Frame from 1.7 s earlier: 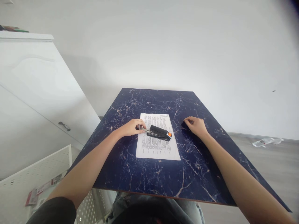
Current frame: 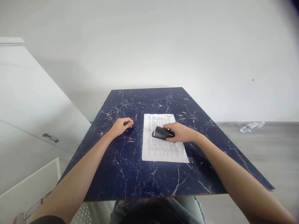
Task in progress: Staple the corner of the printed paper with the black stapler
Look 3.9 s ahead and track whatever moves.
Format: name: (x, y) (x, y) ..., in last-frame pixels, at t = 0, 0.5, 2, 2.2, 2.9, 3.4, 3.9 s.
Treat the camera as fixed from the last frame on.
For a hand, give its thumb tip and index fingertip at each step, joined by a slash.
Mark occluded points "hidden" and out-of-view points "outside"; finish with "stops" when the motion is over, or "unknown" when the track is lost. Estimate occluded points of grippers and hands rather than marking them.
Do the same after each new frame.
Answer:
black stapler with orange button: (163, 134) (195, 140) (202, 142) (202, 142) (202, 142) (202, 142) (179, 138)
printed white paper sheets: (162, 138) (193, 143) (197, 145) (197, 145) (197, 145) (197, 145) (176, 141)
left hand: (133, 122)/(133, 125) (134, 124)/(134, 127) (127, 123)/(117, 130) (128, 123)/(118, 131) (130, 123)/(119, 130) (146, 132)/(135, 140) (173, 215)/(168, 212)
right hand: (167, 139)/(167, 136) (198, 145)/(196, 142) (133, 146)/(141, 145) (133, 146)/(141, 146) (131, 145)/(138, 146) (221, 145)/(209, 134) (186, 142)/(180, 132)

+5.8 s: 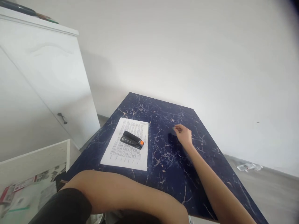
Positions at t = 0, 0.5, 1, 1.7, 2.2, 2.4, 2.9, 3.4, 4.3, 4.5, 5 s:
black stapler with orange button: (132, 140) (132, 140) (130, 139) (159, 137) (190, 137) (189, 141) (187, 149) (187, 150) (185, 150) (184, 149) (182, 150)
printed white paper sheets: (129, 143) (129, 143) (129, 143) (158, 141) (156, 140) (154, 139) (155, 138) (152, 137) (156, 138) stops
small strip of staples: (173, 128) (133, 114) stops
right hand: (175, 129)/(174, 127) (134, 115)/(132, 113) (128, 142)/(128, 134) (166, 139)/(164, 135) (194, 138)/(193, 134) (193, 142)/(191, 137) (192, 147)/(187, 141) (191, 147)/(186, 141) (185, 146)/(181, 138) (187, 144)/(182, 137) (185, 144)/(180, 136)

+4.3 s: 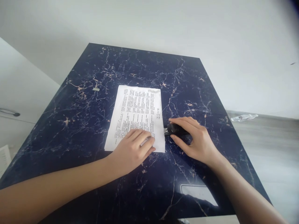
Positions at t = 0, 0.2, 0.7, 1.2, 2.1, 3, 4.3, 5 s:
black stapler with orange button: (178, 129) (176, 129) (174, 130) (174, 131) (171, 132) (178, 129) (187, 123) (189, 118)
printed white paper sheets: (137, 118) (138, 118) (138, 119) (138, 119) (137, 121) (136, 121) (139, 122) (143, 123)
left hand: (153, 147)/(155, 142) (157, 156)/(160, 141) (159, 162)/(164, 142) (159, 160)/(163, 142) (157, 158)/(163, 142) (157, 158)/(162, 142) (152, 150)/(153, 141) (155, 158)/(159, 144)
right hand: (176, 134)/(171, 122) (179, 132)/(171, 121) (175, 131)/(168, 119) (174, 132)/(166, 119) (173, 132)/(163, 121) (184, 128)/(179, 115) (189, 126)/(193, 125) (193, 124)/(197, 123)

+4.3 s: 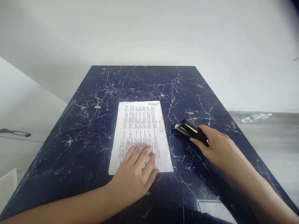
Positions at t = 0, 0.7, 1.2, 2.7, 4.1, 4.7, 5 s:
black stapler with orange button: (191, 132) (193, 127) (170, 136) (157, 139) (156, 139) (149, 144) (142, 151)
printed white paper sheets: (140, 136) (144, 136) (154, 144) (154, 148) stops
left hand: (155, 168)/(156, 157) (159, 177)/(162, 160) (163, 183)/(167, 169) (120, 127)/(129, 121) (121, 127)/(131, 123) (115, 126)/(129, 121) (119, 127)/(128, 124)
right hand: (193, 137)/(197, 136) (197, 135)/(201, 134) (179, 142)/(177, 137) (176, 147)/(174, 150) (168, 149)/(167, 132) (173, 163)/(155, 161) (165, 193)/(142, 174)

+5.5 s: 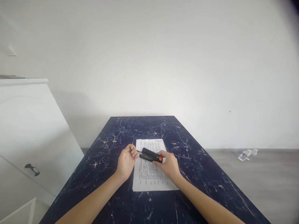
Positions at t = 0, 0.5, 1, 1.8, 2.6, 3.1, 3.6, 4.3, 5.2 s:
left hand: (131, 148)/(131, 152) (150, 159)/(150, 154) (152, 166)/(154, 160) (156, 176)/(154, 161) (114, 146)/(119, 144) (115, 146)/(118, 146) (135, 150)/(133, 147) (140, 156)/(142, 155) (138, 155)/(140, 153)
right hand: (156, 162)/(157, 158) (154, 164)/(155, 154) (155, 172)/(150, 167) (156, 171)/(152, 169) (184, 143)/(183, 142) (183, 146)/(182, 146) (183, 146)/(180, 143) (174, 149)/(170, 149) (173, 151)/(170, 151)

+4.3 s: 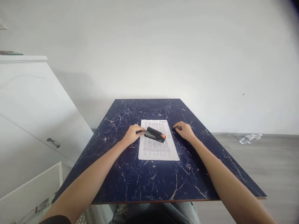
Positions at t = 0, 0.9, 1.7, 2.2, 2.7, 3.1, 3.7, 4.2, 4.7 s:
black stapler with orange button: (155, 135) (155, 135) (156, 134) (156, 134) (156, 134) (164, 125) (174, 122) (173, 125) (170, 133)
printed white paper sheets: (157, 140) (157, 140) (157, 140) (157, 140) (157, 140) (159, 140) (154, 137) (145, 133) (141, 130)
left hand: (144, 133)/(146, 132) (142, 132)/(145, 131) (140, 134)/(141, 131) (145, 137)/(146, 132) (145, 134)/(146, 131) (149, 137)/(142, 132) (154, 140)/(156, 138) (158, 148)/(158, 138) (155, 144)/(155, 135)
right hand: (177, 128)/(174, 128) (177, 129)/(173, 130) (160, 141)/(158, 133) (160, 141)/(159, 136) (157, 139)/(158, 133) (165, 128)/(165, 127) (175, 125)/(176, 123) (175, 128)/(175, 124) (173, 135)/(171, 132)

